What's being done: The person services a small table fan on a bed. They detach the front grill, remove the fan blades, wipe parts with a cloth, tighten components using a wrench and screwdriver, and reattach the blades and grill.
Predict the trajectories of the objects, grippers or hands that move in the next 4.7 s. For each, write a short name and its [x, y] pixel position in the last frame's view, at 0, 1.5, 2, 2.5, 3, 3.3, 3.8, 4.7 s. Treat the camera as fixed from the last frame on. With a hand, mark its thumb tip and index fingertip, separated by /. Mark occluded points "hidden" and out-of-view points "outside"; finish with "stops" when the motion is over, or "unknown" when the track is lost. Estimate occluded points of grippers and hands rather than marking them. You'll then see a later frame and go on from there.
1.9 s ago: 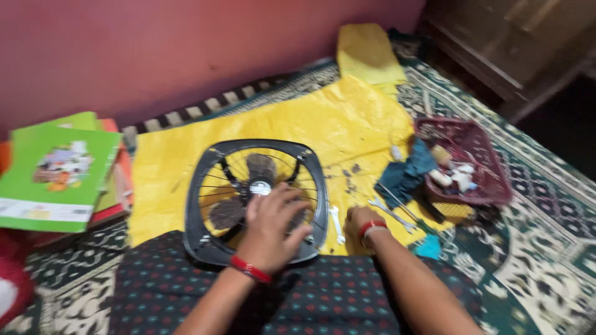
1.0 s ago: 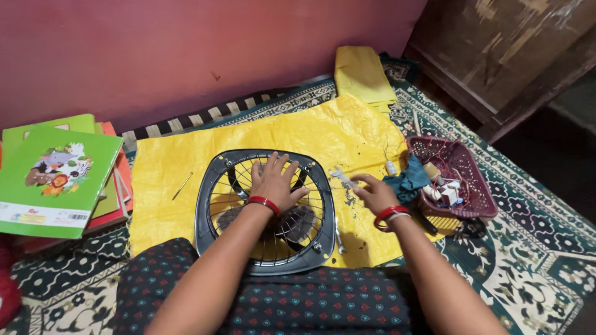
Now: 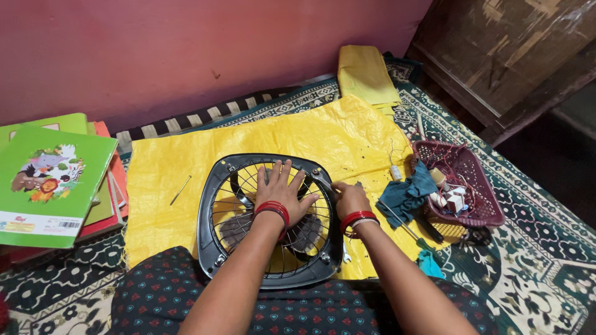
larger silver open-ended wrench: [332, 189] [348, 173] [333, 177] [328, 188] [333, 181] stops
right hand: [339, 197]/[333, 186] [353, 182]/[352, 175] [342, 183]/[331, 175] [330, 195]/[327, 186] [337, 187]/[330, 177] [333, 190]/[328, 181] [342, 190]/[332, 180] [343, 190]/[335, 181]

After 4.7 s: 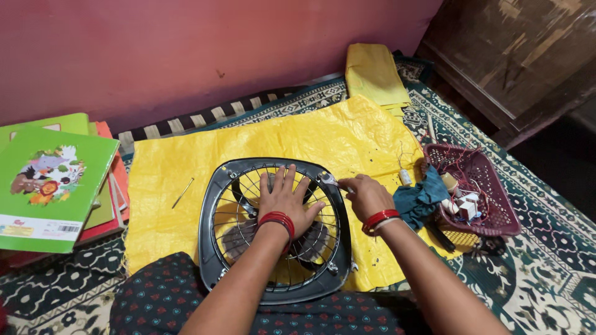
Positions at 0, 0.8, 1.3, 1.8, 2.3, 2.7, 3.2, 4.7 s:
larger silver open-ended wrench: [341, 184] [338, 176] [330, 193] [352, 184] [348, 180] [341, 178] [329, 190] [366, 209]
right hand: [350, 196]/[342, 186] [347, 181]/[333, 173] [332, 200]/[328, 190] [361, 192]/[355, 183] [361, 184]/[348, 178] [353, 180]/[340, 174] [332, 193]/[333, 189] [379, 218]/[385, 212]

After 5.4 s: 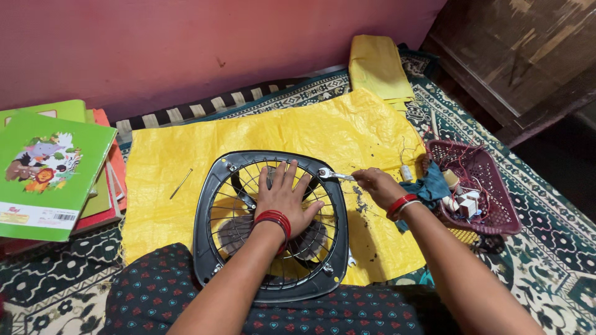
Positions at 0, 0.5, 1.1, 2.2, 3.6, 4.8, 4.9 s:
larger silver open-ended wrench: [346, 177] [341, 190] [331, 181] [353, 186] [356, 203] [333, 187] [333, 186]
right hand: [361, 182]/[356, 176] [346, 195]/[347, 193] [316, 187]/[326, 193] [362, 194]/[357, 185] [354, 208]/[354, 204] [331, 192]/[338, 191] [330, 191]/[338, 192]

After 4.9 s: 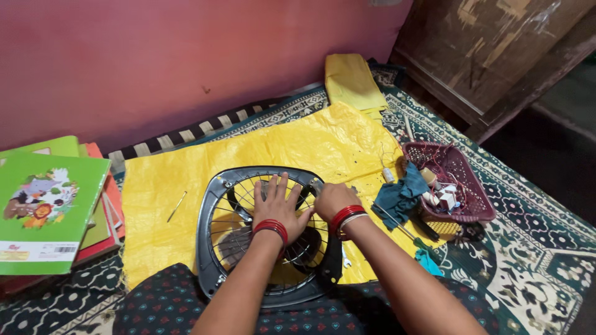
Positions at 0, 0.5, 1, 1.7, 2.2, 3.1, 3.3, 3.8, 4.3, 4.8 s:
black metal fan with wire grill: [269, 235] [270, 233] [266, 225] [310, 216] [311, 220] [314, 221] [318, 219] [372, 212] [386, 208] [383, 207]
larger silver open-ended wrench: [319, 190] [379, 228] [372, 256] stops
left hand: [313, 209]/[297, 183] [312, 208]/[297, 182] [206, 199]/[186, 203] [278, 187]/[282, 181] [251, 210]/[268, 203] [276, 245]/[273, 230] [277, 246]/[280, 235] [315, 249]/[311, 231] [355, 241]/[319, 193] [364, 238]/[331, 191]
right hand: [318, 198]/[327, 199] [379, 226]/[382, 221] [348, 225]/[352, 211] [349, 218]/[334, 217] [338, 236]/[344, 219] [301, 247]/[309, 222] [323, 245]/[329, 221] [418, 219]/[417, 201] [437, 208]/[428, 195] [442, 208]/[445, 203]

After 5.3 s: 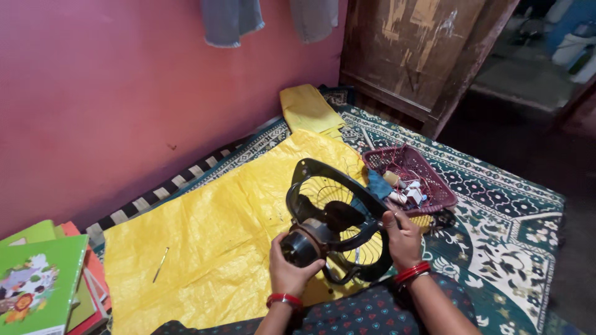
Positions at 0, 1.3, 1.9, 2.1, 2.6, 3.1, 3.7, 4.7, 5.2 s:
black metal fan with wire grill: [335, 221] [265, 228] [267, 224] [265, 226] [269, 225] [269, 224] [264, 225] [271, 222] [272, 220]
left hand: [322, 262]/[286, 234] [261, 270]/[217, 252] [268, 265]/[226, 244] [268, 264]/[226, 243] [269, 264]/[226, 243] [270, 263]/[228, 243] [268, 267]/[225, 247] [268, 260]/[226, 239] [268, 257]/[226, 237]
right hand: [385, 212]/[380, 201] [313, 205]/[307, 196] [279, 215]/[276, 201] [266, 219]/[271, 204] [279, 213]/[289, 206] [283, 200]/[290, 196] [273, 247]/[270, 213] [302, 296]/[310, 296] [298, 253]/[300, 215]

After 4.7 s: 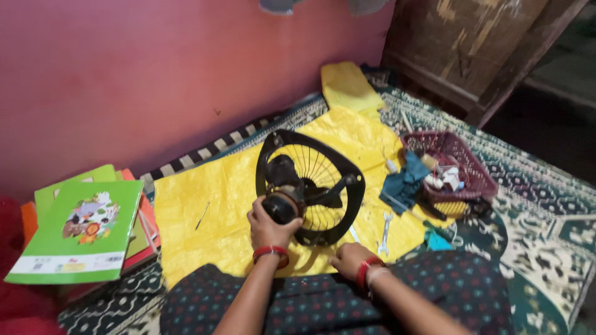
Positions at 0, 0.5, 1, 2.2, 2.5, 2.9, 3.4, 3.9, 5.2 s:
black metal fan with wire grill: [305, 189] [307, 187] [305, 189] [285, 210] [284, 211] [275, 214] [274, 217] [278, 213] [261, 217]
left hand: [300, 224]/[263, 200] [300, 221]/[263, 198] [300, 224]/[263, 202] [280, 258]/[243, 235] [275, 257]/[241, 233] [268, 258]/[230, 234] [271, 262]/[230, 235] [267, 259]/[229, 229] [249, 245]/[252, 238]
right hand: [327, 262]/[335, 263] [329, 221]/[334, 186] [342, 235]/[347, 235] [338, 186]/[337, 182] [303, 180]/[300, 175] [308, 177]/[301, 178] [287, 176]/[280, 177] [300, 175]/[293, 175] [235, 231]/[263, 194]

